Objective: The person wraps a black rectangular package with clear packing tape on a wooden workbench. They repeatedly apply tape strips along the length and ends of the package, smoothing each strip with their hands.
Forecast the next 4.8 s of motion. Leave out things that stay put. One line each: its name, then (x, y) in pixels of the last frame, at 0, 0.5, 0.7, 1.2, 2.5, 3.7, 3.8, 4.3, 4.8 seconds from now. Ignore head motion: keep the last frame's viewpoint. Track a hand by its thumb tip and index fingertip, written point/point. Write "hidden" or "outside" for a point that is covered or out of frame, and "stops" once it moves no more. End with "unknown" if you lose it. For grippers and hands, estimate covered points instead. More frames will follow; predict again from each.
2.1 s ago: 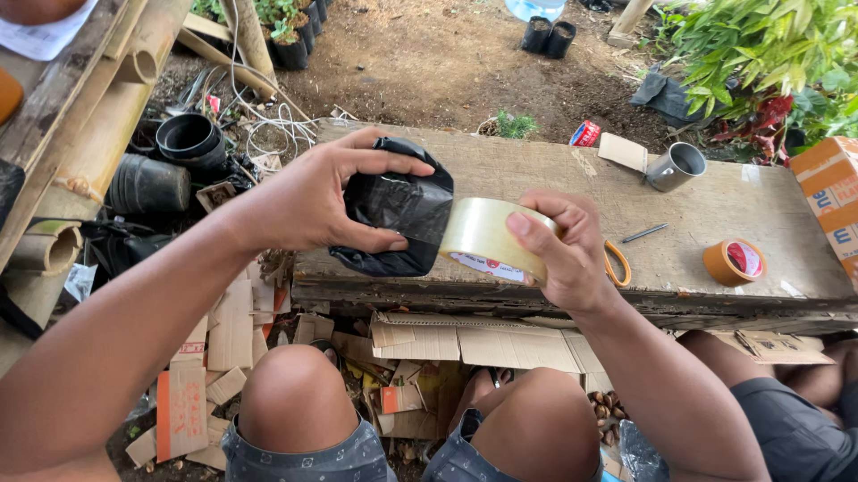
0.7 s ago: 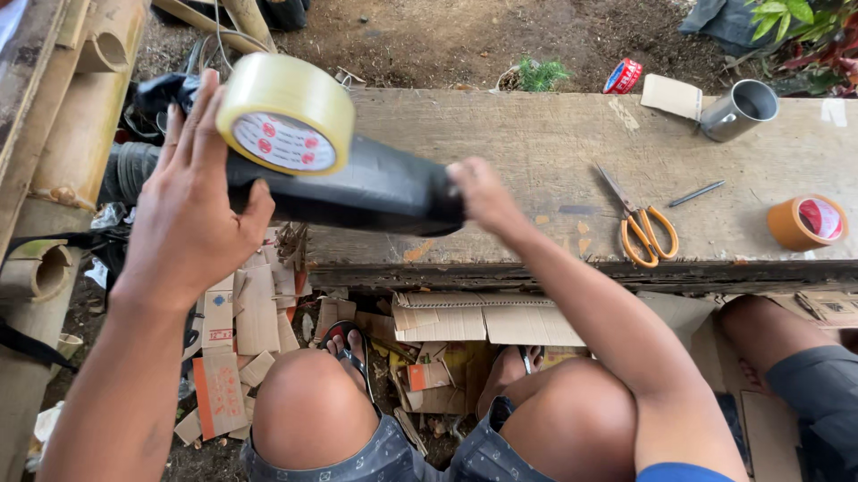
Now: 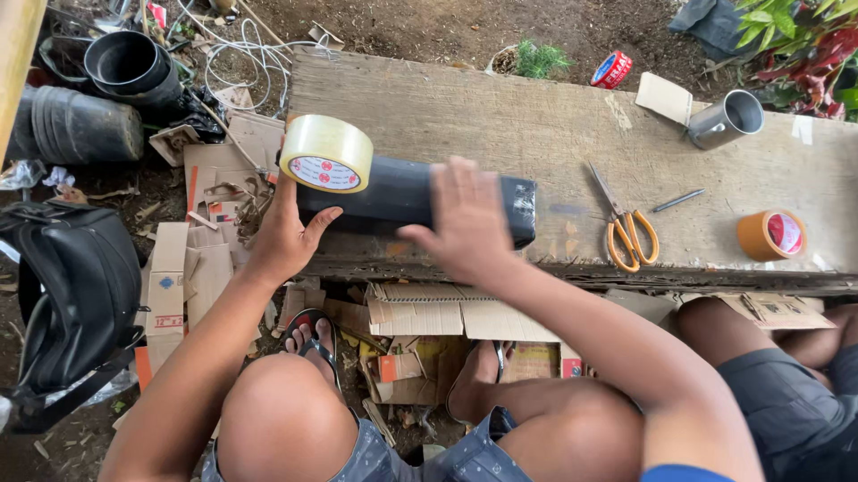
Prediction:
black wrapped rectangular package: (409, 198) (411, 201) (416, 205) (419, 209) (407, 214) (401, 207) (398, 207) (396, 211) (402, 225)
roll of clear packing tape: (326, 154) (337, 159) (330, 160) (327, 166) (409, 187) (524, 208) (553, 213) (561, 230) (542, 265)
left hand: (341, 211)/(297, 149) (344, 211)/(304, 150) (341, 214)/(298, 150) (338, 217)/(287, 151) (306, 154)/(302, 156) (308, 151)/(305, 157) (309, 153)/(306, 158) (314, 157)/(305, 164) (354, 178)/(324, 143)
right hand: (404, 230)/(443, 164) (403, 199)/(451, 140) (345, 373)/(334, 335) (344, 191)/(358, 155) (403, 192)/(412, 183) (520, 194)/(536, 208) (553, 199)/(561, 214) (564, 212)/(573, 230) (562, 244)/(566, 261)

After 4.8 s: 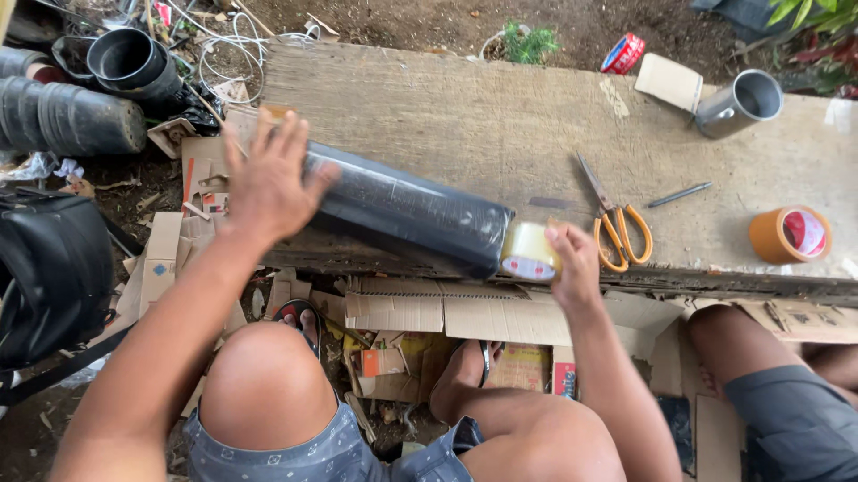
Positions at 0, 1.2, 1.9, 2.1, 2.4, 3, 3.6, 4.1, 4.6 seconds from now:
black wrapped rectangular package: (391, 206) (404, 157) (393, 156) (408, 173) (408, 173) (408, 173) (408, 173) (408, 173) (402, 170)
roll of clear packing tape: (531, 252) (497, 286) (496, 298) (517, 311) (508, 316) (500, 314) (503, 303) (499, 301) (486, 349)
small flat cutter blade: (550, 202) (550, 202) (550, 202) (550, 202) (550, 202) (554, 197) (491, 270) (556, 233) (551, 221)
left hand: (325, 156)/(298, 119) (470, 277)/(480, 208) (482, 299)/(507, 240) (508, 344)/(484, 281) (523, 330)/(508, 281) (515, 332)/(489, 279) (524, 327)/(492, 282) (520, 326)/(497, 271) (502, 358)/(490, 312)
right hand: (553, 230)/(557, 248) (520, 275)/(516, 292) (514, 286)/(505, 292) (531, 302)/(519, 307) (554, 250)/(549, 251) (568, 206)/(569, 194) (532, 273)/(511, 267) (550, 238)/(549, 220) (486, 268)/(479, 200)

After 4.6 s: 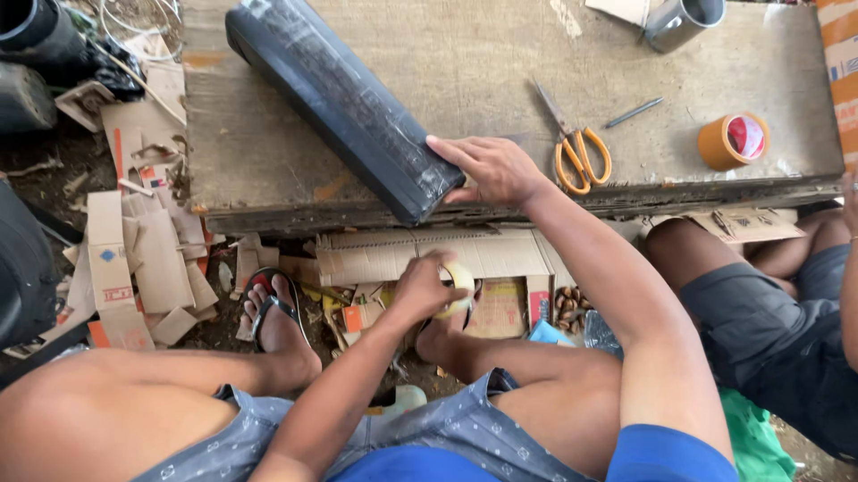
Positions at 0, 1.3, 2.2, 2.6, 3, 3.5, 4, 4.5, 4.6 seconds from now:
black wrapped rectangular package: (343, 110) (346, 87) outside outside outside outside outside outside outside
roll of clear packing tape: (453, 287) (211, 283) (274, 225) (296, 114) (390, 128) (418, 26) (423, 50) (436, 69) (435, 73)
left hand: (469, 292)/(452, 252) (245, 292)/(241, 254) (295, 252)/(301, 129) (312, 139)/outside outside outside outside outside (356, 30)/outside
right hand: (443, 203)/(428, 133) (408, 190)/(442, 114) outside outside (364, 185)/(390, 142) (410, 5)/(411, 21) (419, 59)/(422, 64) (469, 91)/(443, 68) (476, 77)/(444, 95)

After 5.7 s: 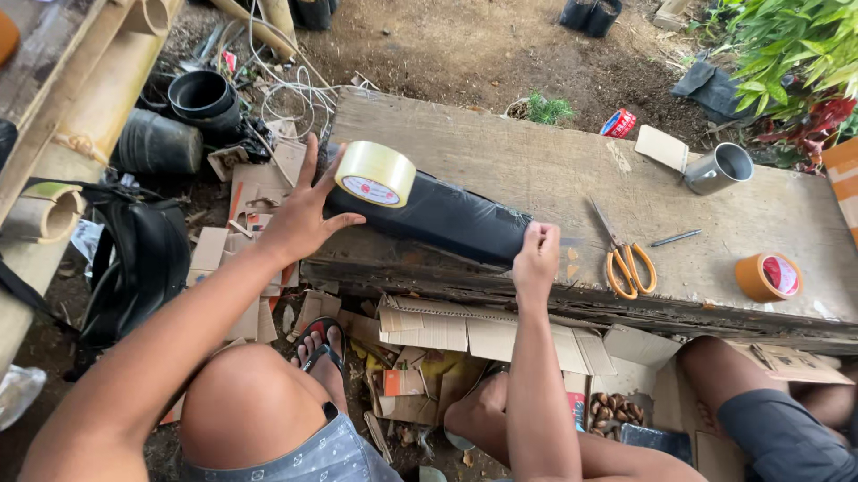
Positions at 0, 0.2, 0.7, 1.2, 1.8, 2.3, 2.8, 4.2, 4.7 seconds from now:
black wrapped rectangular package: (432, 214) (416, 214) (416, 214) (415, 220) (416, 221) (415, 214) (418, 214) (480, 191) (558, 206)
roll of clear packing tape: (375, 174) (368, 183) (379, 196) (368, 190) (409, 200) (547, 252) (536, 257) (584, 249) (582, 118)
left hand: (362, 222)/(344, 142) (357, 228)/(339, 157) (342, 227)/(305, 151) (311, 161)/(316, 161) (323, 168)/(317, 169) (322, 171)/(314, 171) (322, 169)/(312, 169) (537, 277)/(548, 212) (543, 208)/(473, 41)
right hand: (537, 219)/(532, 226) (522, 202)/(557, 192) (388, 220)/(399, 196) (378, 226)/(381, 193) (406, 231)/(419, 205) (545, 241)/(556, 256) (541, 243)/(547, 257) (610, 219)/(593, 234) (634, 31)/(576, 64)

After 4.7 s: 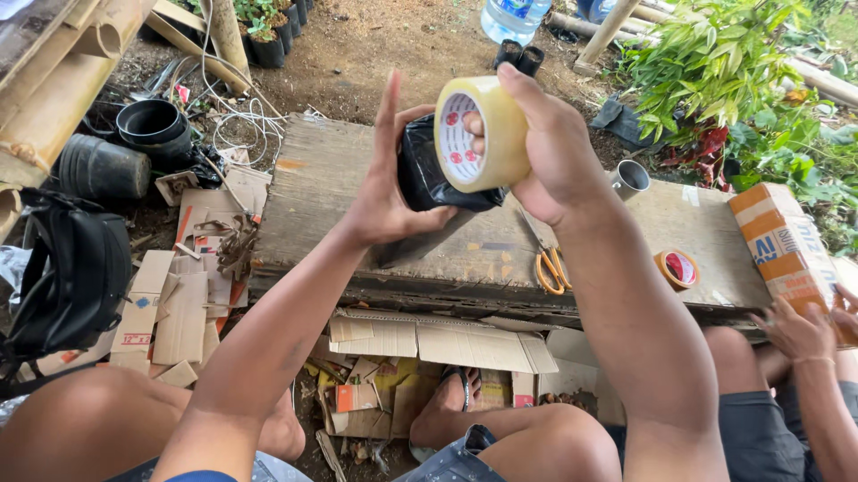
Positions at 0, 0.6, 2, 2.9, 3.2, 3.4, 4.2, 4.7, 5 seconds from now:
black wrapped rectangular package: (429, 185) (428, 194) (405, 194) (414, 225) (409, 220) (407, 226) (396, 205) (332, 182) (303, 193)
roll of clear packing tape: (480, 134) (451, 93) (504, 184) (507, 235) (498, 233) (502, 248) (474, 254) (424, 237) (382, 211)
left hand: (458, 211)/(385, 74) (459, 172)/(396, 55) (447, 187)/(452, 162) (422, 254)/(417, 201) (431, 227)/(411, 189) (408, 247)/(401, 197) (418, 274)/(453, 180) (352, 247)/(399, 183) (302, 225)/(352, 159)
right hand: (506, 64)/(471, 91) (460, 28)/(436, 62) (521, 140)/(519, 169) (522, 198)/(515, 224) (511, 200)/(508, 231) (510, 218)/(509, 246) (491, 224)/(490, 246) (438, 196)/(415, 211) (417, 220)/(399, 228)

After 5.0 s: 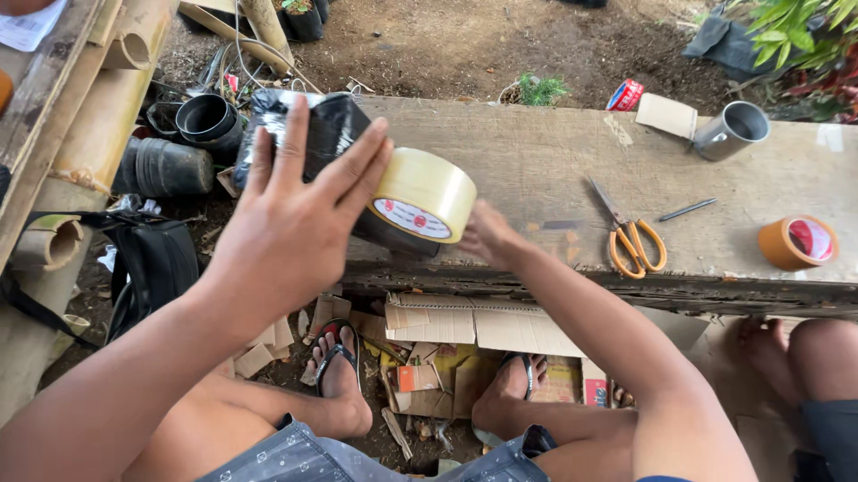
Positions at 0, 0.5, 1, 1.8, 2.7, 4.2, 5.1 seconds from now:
black wrapped rectangular package: (342, 177) (424, 213) (430, 225) (433, 226) (432, 228) (397, 210) (386, 204)
roll of clear packing tape: (421, 195) (365, 161) (372, 187) (414, 212) (567, 260) (485, 302) (484, 301)
left hand: (338, 216)/(386, 141) (350, 192)/(338, 139) (355, 211)/(343, 164) (347, 178)/(342, 183) (348, 179)/(341, 188) (430, 270)/(397, 191) (456, 323)/(481, 256)
right hand: (464, 195)/(445, 204) (525, 194)/(555, 179) (375, 217)/(403, 144) (414, 209)/(418, 214) (571, 250)/(584, 264) (492, 297)/(485, 301) (488, 283)/(492, 295)

